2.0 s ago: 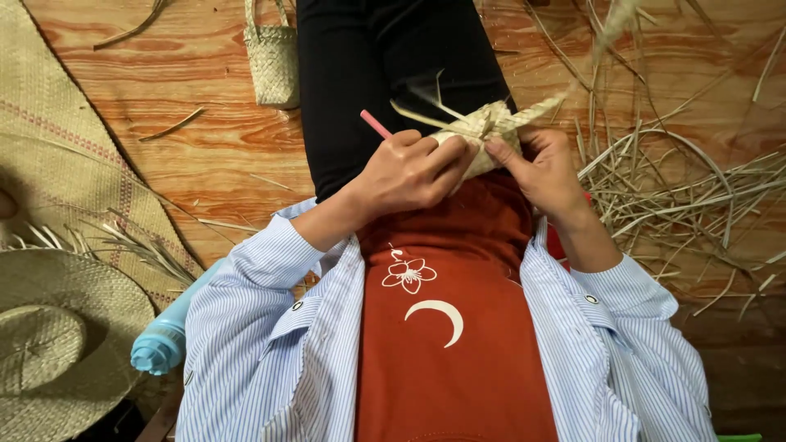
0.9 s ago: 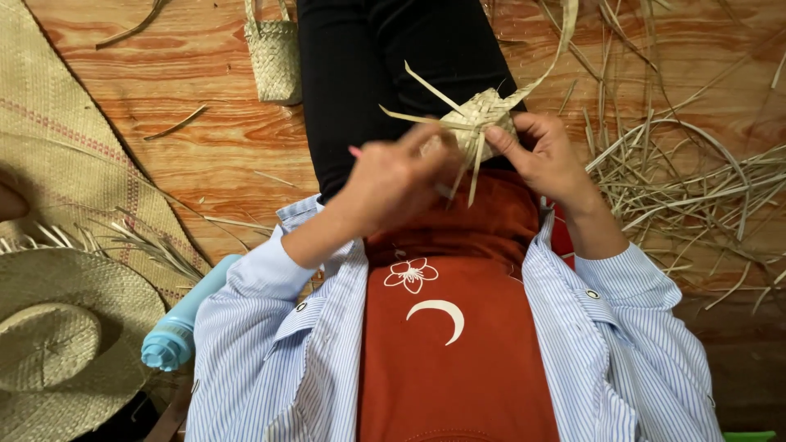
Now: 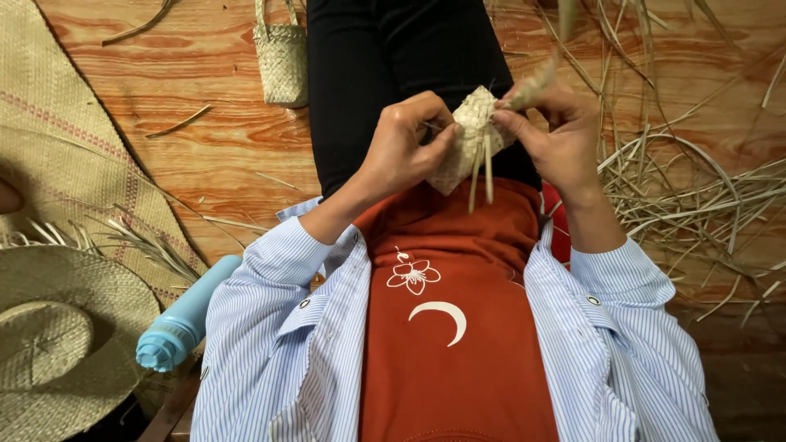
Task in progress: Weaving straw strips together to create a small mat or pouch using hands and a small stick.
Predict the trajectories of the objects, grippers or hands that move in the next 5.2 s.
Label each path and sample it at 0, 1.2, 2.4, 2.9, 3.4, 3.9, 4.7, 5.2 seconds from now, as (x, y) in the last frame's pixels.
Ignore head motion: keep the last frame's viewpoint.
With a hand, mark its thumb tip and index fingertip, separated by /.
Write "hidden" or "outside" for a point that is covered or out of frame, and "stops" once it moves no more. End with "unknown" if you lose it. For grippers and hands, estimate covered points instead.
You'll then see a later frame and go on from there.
small woven straw pouch with loose braided strap: (469, 138) (476, 113) (454, 114) (455, 117) (451, 122) (460, 136) (456, 147) (458, 148)
thin pink stick tool: hidden (353, 144) (362, 168) (355, 172) (373, 170) (371, 155) (378, 170) (374, 169)
left hand: (453, 132)/(446, 135) (460, 130)/(442, 109) (448, 145)/(461, 119) (441, 142)/(450, 131) (453, 140)/(468, 135) (451, 150)/(464, 137) (456, 171)/(467, 152) (451, 172)/(467, 152)
right hand: (495, 117)/(504, 107) (496, 110)/(521, 64) (480, 119)/(483, 110) (480, 120)/(480, 111) (475, 119)/(474, 114) (598, 117)/(593, 104) (499, 162)/(504, 165) (508, 158)/(509, 160)

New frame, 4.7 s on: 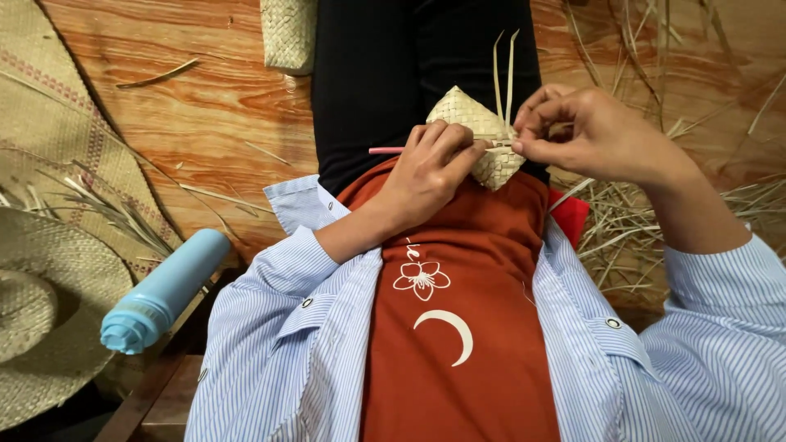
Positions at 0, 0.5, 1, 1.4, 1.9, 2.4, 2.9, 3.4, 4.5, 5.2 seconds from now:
small woven straw pouch with loose braided strap: (476, 133) (477, 134) (476, 139) (466, 140) (482, 129) (486, 122) (489, 120) (488, 116) (498, 125) (498, 128)
thin pink stick tool: (388, 150) (384, 149) (358, 138) (362, 130) (367, 120) (386, 100) (391, 120) (385, 132) hidden hidden
left hand: (473, 158)/(488, 140) (467, 160)/(489, 140) (444, 147)/(471, 128) (452, 140)/(444, 87) (456, 146)/(473, 129) (478, 138)/(478, 141) (477, 168)/(474, 169) (474, 169)/(474, 169) (488, 117)/(495, 96) (468, 142)/(482, 133)
right hand: (521, 154)/(526, 158) (530, 150)/(531, 152) (519, 157)/(529, 162) (491, 155)/(501, 146) (485, 201)/(508, 194) (505, 113)/(508, 131) (512, 109)/(512, 130) (492, 134)/(505, 131) (510, 139)/(502, 103) (507, 148)/(517, 118)

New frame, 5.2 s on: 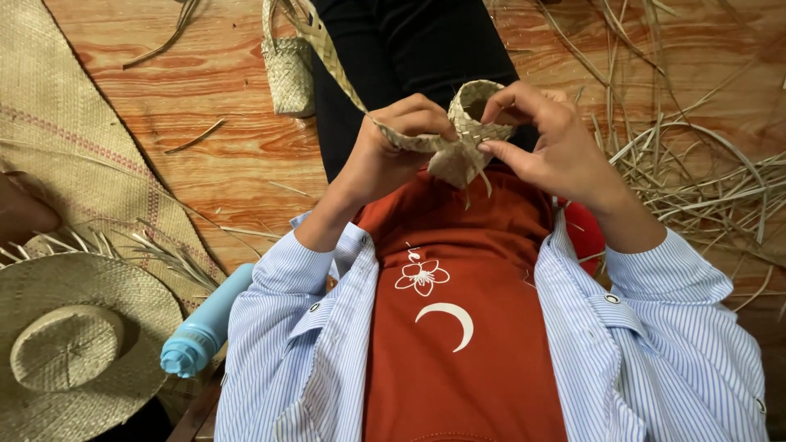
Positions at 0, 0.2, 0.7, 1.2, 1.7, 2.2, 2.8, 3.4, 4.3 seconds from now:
left hand: (446, 151)/(453, 141) (442, 158)/(448, 148) (456, 140)/(457, 149) (451, 145)/(465, 134) (475, 141)/(481, 129) (469, 140)/(480, 128) (473, 137)/(476, 128) (466, 135)/(479, 133) (470, 143)/(478, 137)
right hand: (484, 151)/(485, 123) (486, 155)/(483, 132) (484, 153)/(482, 128) (497, 144)/(489, 142) (495, 138)/(493, 129) (497, 120)/(496, 113) (489, 121)/(497, 110) (483, 127)/(492, 120) (484, 125)/(484, 114)

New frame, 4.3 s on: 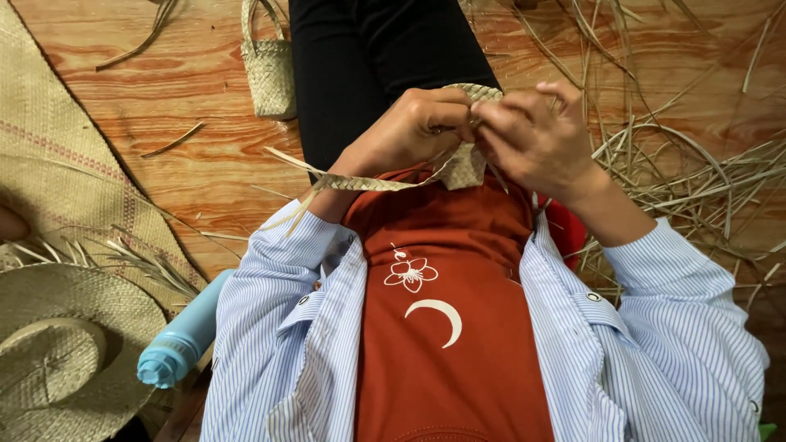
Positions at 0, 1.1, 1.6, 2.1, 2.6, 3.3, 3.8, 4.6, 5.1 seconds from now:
small woven straw pouch with loose braided strap: (467, 145) (468, 143) (465, 143) (461, 142) (463, 142) (464, 141) (463, 144) (453, 131) (447, 138)
left hand: (458, 143)/(466, 136) (456, 139)/(463, 148) (457, 138)/(458, 145) (450, 129)/(460, 132) (450, 135)/(453, 124) (451, 136)/(460, 109) (456, 137)/(462, 106) (324, 130)/(313, 135) (422, 175)/(440, 155)
right hand: (471, 126)/(470, 115) (488, 129)/(481, 132) (481, 137)/(476, 139) (475, 133)/(467, 127) (471, 129)/(475, 122) (490, 126)/(476, 106) (478, 120)/(470, 115) (480, 120)/(475, 116) (471, 135)/(469, 138)

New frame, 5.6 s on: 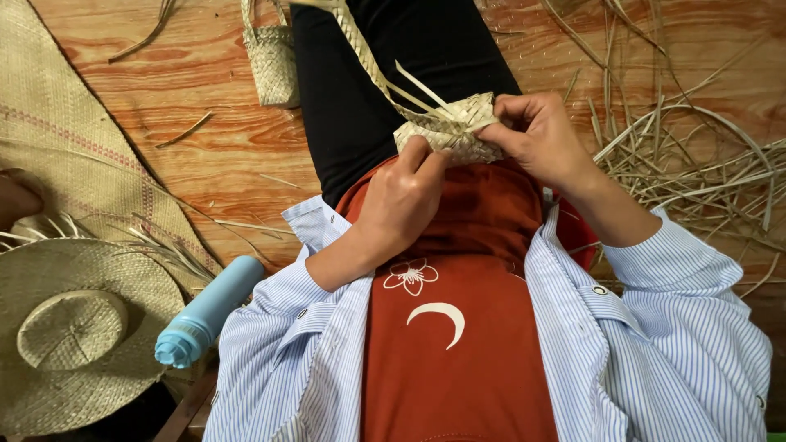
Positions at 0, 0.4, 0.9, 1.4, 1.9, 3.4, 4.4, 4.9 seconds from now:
small woven straw pouch with loose braided strap: (451, 130) (453, 129) (452, 131) (445, 131) (443, 129) (436, 133) (435, 137) (434, 128)
left hand: (444, 152)/(447, 158) (451, 147)/(463, 145) (447, 153)/(461, 153) (452, 151)/(463, 151) (449, 150)/(449, 140) (435, 154)/(437, 159) (408, 133)/(396, 125) (429, 159)/(435, 146)
right hand: (476, 134)/(494, 142) (483, 130)/(494, 138) (481, 135)/(486, 141) (471, 150)/(466, 142) (518, 116)/(512, 107) (465, 144)/(465, 140) (471, 148)/(470, 116) (477, 134)/(507, 88)

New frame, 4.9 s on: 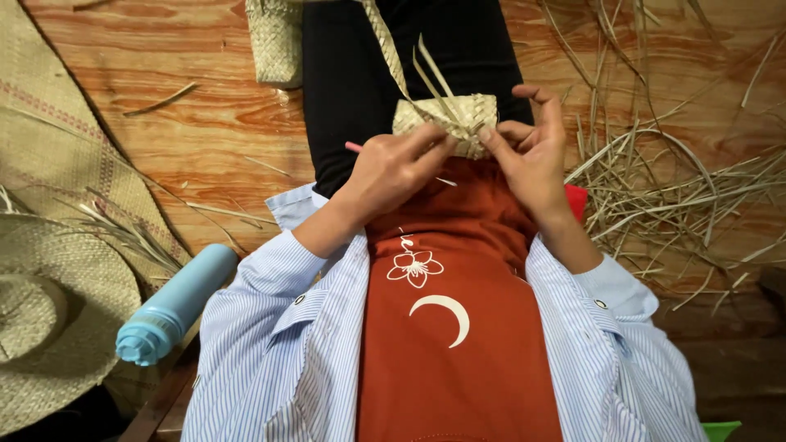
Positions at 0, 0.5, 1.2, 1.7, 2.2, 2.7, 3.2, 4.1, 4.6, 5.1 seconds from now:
small woven straw pouch with loose braided strap: (446, 123) (467, 122) (477, 124) (474, 123) (472, 125) (475, 127) (477, 129) (481, 130) (493, 126) (498, 136)
thin pink stick tool: (355, 147) (382, 115) (369, 137) (372, 141) (362, 147) (361, 148) hidden hidden hidden hidden
left hand: (440, 153)/(448, 140) (467, 140)/(472, 135) (449, 170)/(455, 168) (449, 170)/(451, 170) (443, 171)/(447, 167) (441, 172)/(445, 169) (482, 108)/(458, 107) (471, 97)/(460, 107) (477, 106)/(462, 121) (501, 92)/(495, 99)
right hand: (485, 134)/(519, 92) (499, 130)/(514, 86) (511, 119)/(507, 114) (505, 103)/(507, 93) (508, 115)/(516, 112) (498, 147)/(508, 88) (487, 150)/(496, 109) (501, 152)/(503, 110) (525, 112)/(525, 80) (498, 94)/(492, 91)

